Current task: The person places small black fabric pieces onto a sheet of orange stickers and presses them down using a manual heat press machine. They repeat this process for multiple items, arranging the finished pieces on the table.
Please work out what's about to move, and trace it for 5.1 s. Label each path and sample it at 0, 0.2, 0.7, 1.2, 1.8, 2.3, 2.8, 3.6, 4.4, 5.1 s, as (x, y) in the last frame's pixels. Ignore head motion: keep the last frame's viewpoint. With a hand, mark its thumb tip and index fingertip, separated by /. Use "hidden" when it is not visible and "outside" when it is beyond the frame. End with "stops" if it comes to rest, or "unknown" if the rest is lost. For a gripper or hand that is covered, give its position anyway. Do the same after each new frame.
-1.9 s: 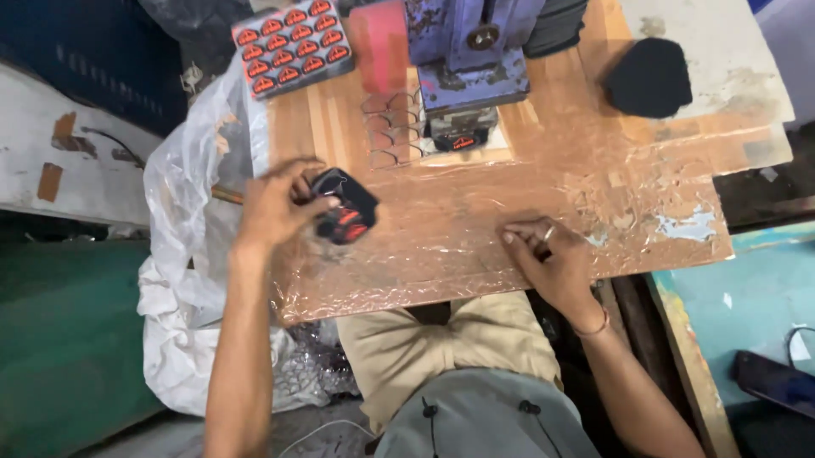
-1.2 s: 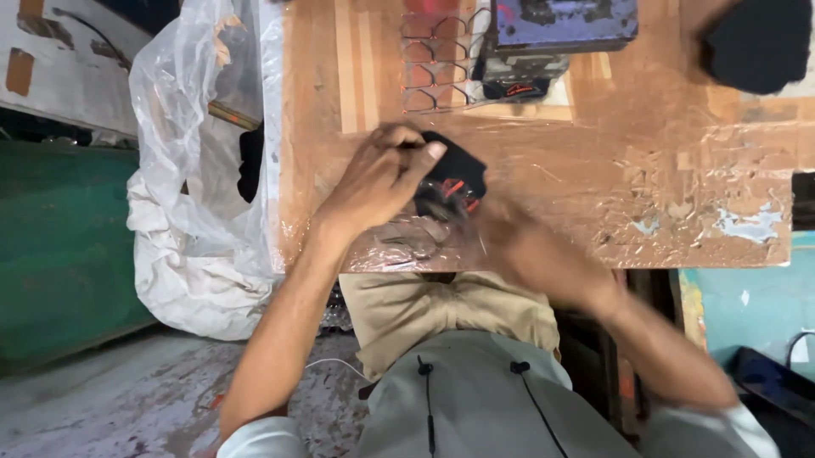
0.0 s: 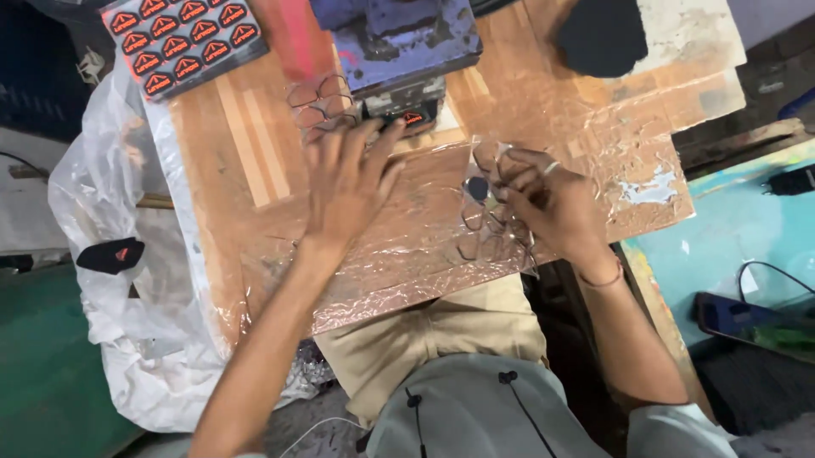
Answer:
black fabric piece: (405, 118) (407, 120) (312, 184) (252, 188) (240, 185) stops
black fabric piece: hidden hidden hidden (608, 27) (407, 131) (398, 123) (404, 115) stops
used clear sticker sheet: (499, 210) (601, 195) (579, 166) (571, 158) (571, 158) (571, 158) (571, 158) (349, 207) (355, 108) (346, 105)
used clear sticker sheet: (329, 108) (335, 112) (278, 212) (225, 210) (218, 220) stops
left hand: (398, 166)/(386, 121) (390, 142)/(405, 116) (321, 231)/(322, 208) (283, 233)/(260, 214) (374, 189)/(336, 136) (401, 170)/(377, 120) (402, 172)/(385, 129) (409, 173)/(390, 132) (417, 174)/(394, 127) (415, 175)/(387, 121)
right hand: (511, 196)/(517, 153) (619, 191)/(621, 168) (586, 197)/(595, 159) (614, 65)/(622, 42) (436, 204)/(438, 146) (424, 166)/(429, 116) (461, 180)/(459, 164) (420, 191)/(407, 172) (431, 106)/(442, 100) (423, 118)/(429, 120)

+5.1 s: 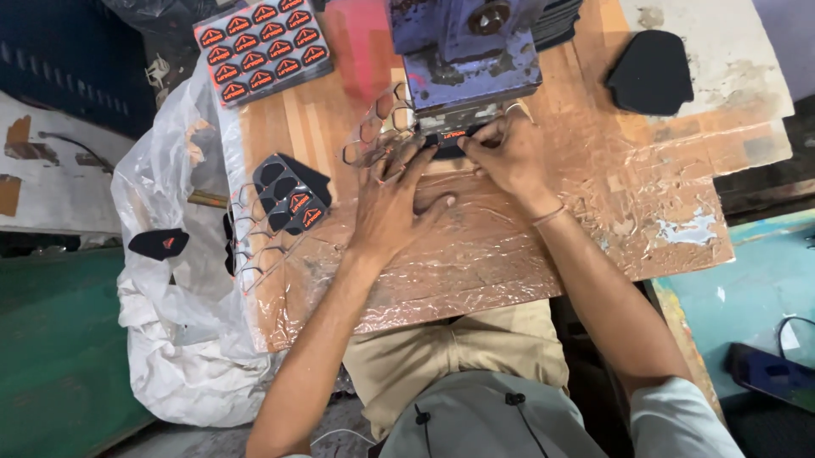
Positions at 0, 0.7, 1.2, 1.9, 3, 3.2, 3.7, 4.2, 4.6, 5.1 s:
left hand: (452, 199)/(430, 145) (447, 196)/(426, 146) (444, 199)/(431, 143) (437, 194)/(428, 148) (415, 153)/(420, 143) (411, 158)/(419, 144) (430, 181)/(434, 154) (431, 176)/(430, 151) stops
right hand: (463, 144)/(468, 146) (450, 191)/(450, 147) (449, 188)/(448, 146) (447, 191)/(452, 141) (446, 190)/(451, 147) (445, 190)/(449, 146) (446, 200)/(446, 151) (446, 198)/(446, 151) (445, 196)/(450, 146) (445, 196)/(448, 152)

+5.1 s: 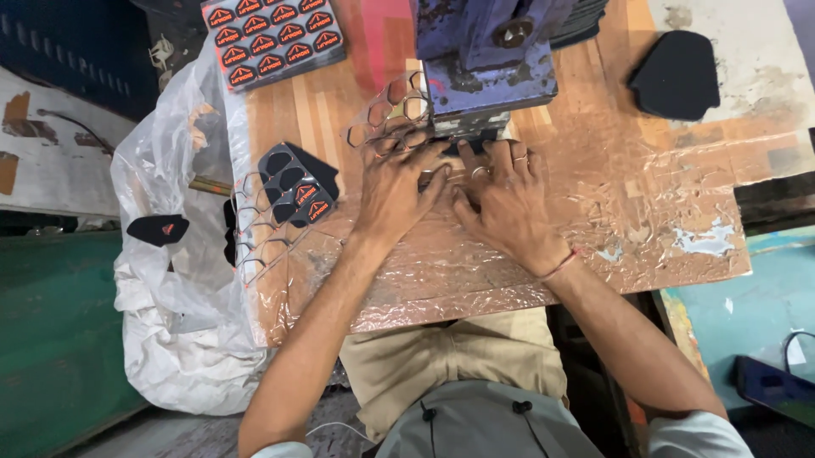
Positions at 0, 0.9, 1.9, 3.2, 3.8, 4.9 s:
black fabric piece: (299, 183) (299, 183) (405, 229) hidden hidden hidden
black fabric piece: (467, 142) (467, 142) (467, 142) (488, 125) (356, 188) (316, 192)
black fabric piece: hidden hidden hidden hidden (679, 84) (468, 143)
used clear sticker sheet: (393, 112) (393, 112) (393, 112) (430, 111) (305, 202) (275, 201)
used clear sticker sheet: (271, 214) (271, 214) (384, 275) hidden (636, 209) (636, 209)
left hand: (444, 170)/(444, 144) (421, 186)/(419, 153) (410, 226)/(411, 215) (476, 182)/(497, 148) (352, 238)/(365, 220) (454, 190)/(441, 140)
right hand: (457, 194)/(462, 149) (474, 211)/(475, 168) (429, 251)/(424, 235) unknown

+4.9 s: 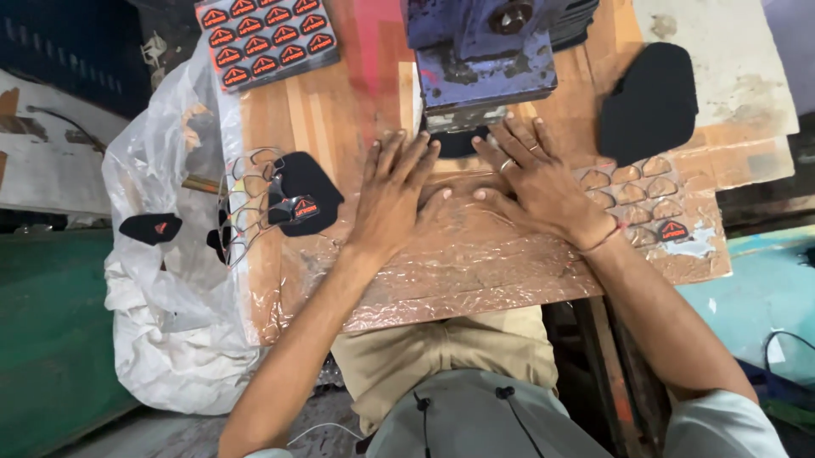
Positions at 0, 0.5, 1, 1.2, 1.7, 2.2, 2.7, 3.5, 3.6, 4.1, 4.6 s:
black fabric piece: (304, 193) (304, 193) (304, 193) (304, 193) (304, 193) (304, 193) (304, 193) (306, 183) (301, 205) (370, 238) (375, 243)
used clear sticker sheet: (261, 204) (261, 204) (261, 204) (261, 204) (261, 204) (261, 204) (261, 204) (246, 201) (259, 225) (334, 282) (535, 288)
used clear sticker sheet: (633, 204) (659, 227) (347, 158) (375, 147) (390, 114) (379, 113) stops
left hand: (445, 190)/(431, 140) (445, 192)/(433, 145) (447, 199)/(444, 160) (447, 200)/(433, 158) (456, 203)/(435, 147) (458, 203)/(430, 140) (458, 210)/(436, 145) (316, 166)/(310, 140) (279, 177)/(255, 144) (363, 216)/(345, 210) (377, 218)/(349, 207)
right hand: (476, 196)/(479, 139) (728, 252)/(736, 260) (431, 169)/(424, 149) (451, 153)/(447, 134) (472, 130)/(483, 117) (490, 152)/(505, 126) (471, 188)/(481, 140) (495, 235)/(495, 197) (501, 259)/(502, 224) (378, 245)/(375, 226) (568, 304)/(552, 292)

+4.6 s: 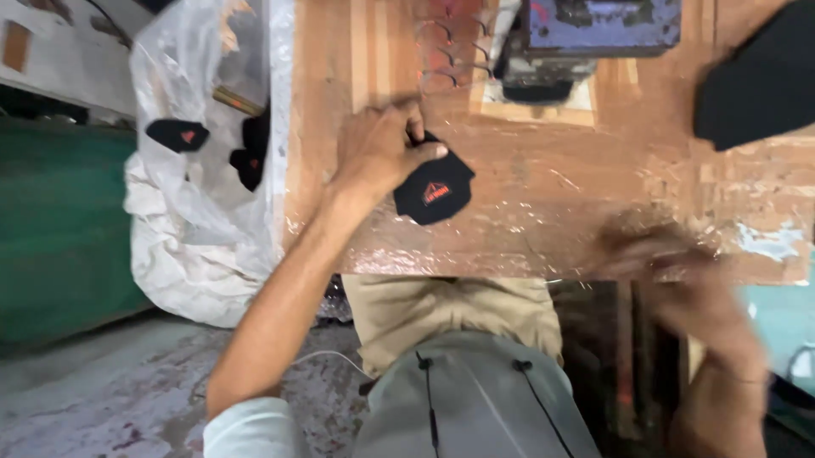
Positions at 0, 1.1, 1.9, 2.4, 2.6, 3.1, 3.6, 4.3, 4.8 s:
black fabric piece: (537, 89) (514, 78) (367, 120) (350, 129) stops
black fabric piece: hidden hidden (568, 146) (548, 77) (541, 65) (533, 75) stops
used clear sticker sheet: (456, 48) (443, 35) (332, 111) (310, 130) stops
sheet of orange stickers: outside outside outside outside outside outside outside (588, 207) (604, 121)
left hand: (443, 154)/(416, 137) (473, 106)/(496, 78) (346, 168)/(351, 144) (511, 160)/(506, 92) (516, 126)/(509, 66) (516, 137)/(508, 73) (452, 57)/(438, 7) (518, 230)/(531, 202) (509, 132)/(509, 81)
right hand: (631, 277)/(617, 262) (657, 176)/(704, 147) (591, 195)/(584, 170) (541, 170)/(570, 103) (545, 136)/(563, 74) (542, 143)/(558, 83) (575, 177)/(581, 128) (604, 210)/(603, 194) (640, 112)/(644, 90)

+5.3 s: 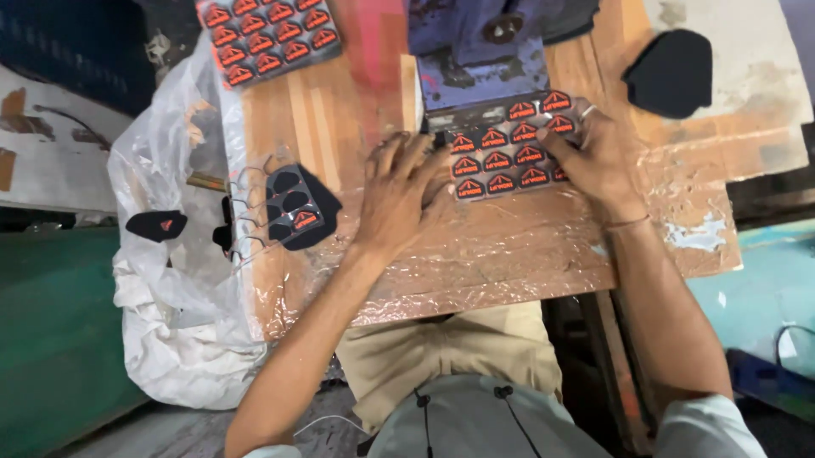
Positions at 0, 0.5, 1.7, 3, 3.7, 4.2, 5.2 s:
black fabric piece: (303, 206) (303, 206) (394, 247) hidden hidden hidden hidden
black fabric piece: (456, 140) (456, 140) (456, 140) (431, 134) (231, 211) (226, 220) (226, 220)
black fabric piece: hidden hidden hidden hidden (489, 203) (455, 141) (460, 145)
used clear sticker sheet: (267, 210) (267, 210) (381, 287) hidden hidden hidden hidden
sheet of orange stickers: (512, 148) (511, 152) (499, 163) (497, 150) (292, 251) (280, 256) (280, 256)
sheet of orange stickers: (269, 33) (269, 33) (269, 33) (269, 33) (269, 33) (269, 33) (422, 218)
left hand: (448, 195)/(445, 150) (449, 197)/(447, 152) (391, 240)/(393, 240) (455, 142)/(426, 84) (252, 238)/(233, 229) (448, 188)/(432, 136) (389, 271)/(411, 240)
right hand: (539, 134)/(541, 114) (540, 138)/(540, 116) (435, 311)/(432, 296) (585, 209)/(593, 200) (532, 239)/(539, 213) (471, 193)/(476, 136) (544, 253)/(537, 227)

